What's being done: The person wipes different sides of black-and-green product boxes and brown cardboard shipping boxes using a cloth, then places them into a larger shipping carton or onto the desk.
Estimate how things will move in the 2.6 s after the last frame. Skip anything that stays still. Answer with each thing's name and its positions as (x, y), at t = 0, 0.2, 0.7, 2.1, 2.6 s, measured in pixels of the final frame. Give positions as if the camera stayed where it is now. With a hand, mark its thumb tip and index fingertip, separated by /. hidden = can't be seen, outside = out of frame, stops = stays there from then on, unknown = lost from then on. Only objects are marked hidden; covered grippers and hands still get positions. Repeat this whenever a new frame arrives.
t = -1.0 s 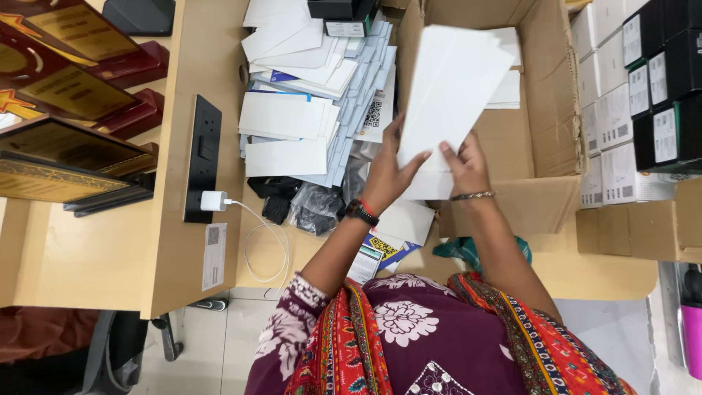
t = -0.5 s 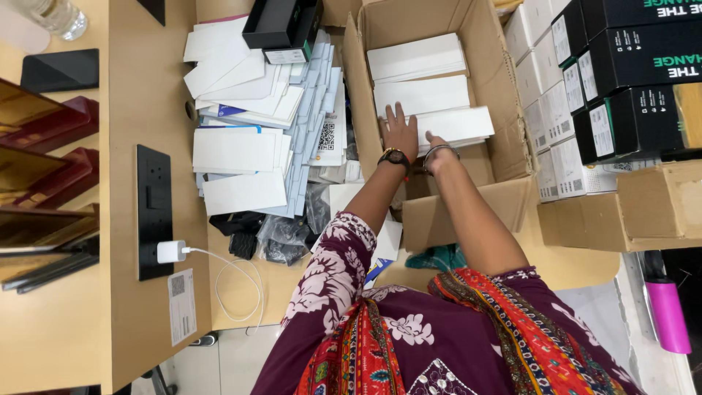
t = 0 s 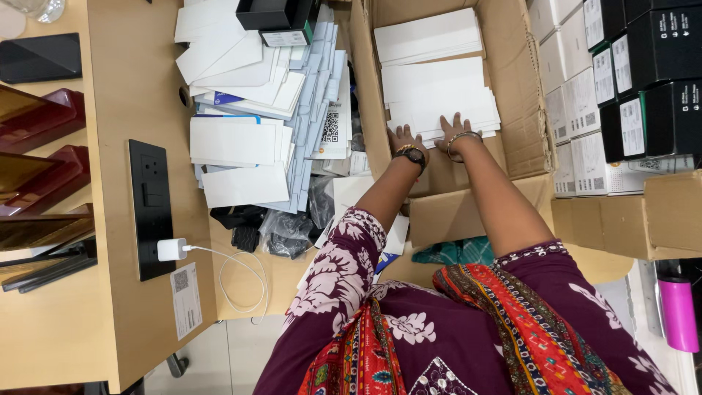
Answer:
left hand: (416, 157)/(416, 133) (418, 153)/(414, 127) (318, 156)/(293, 133) (249, 195)/(254, 194) (254, 201)/(254, 196)
right hand: (434, 143)/(442, 114) (437, 143)/(445, 114) (404, 80)/(406, 61) (265, 178)/(254, 160) (261, 200)/(248, 168)

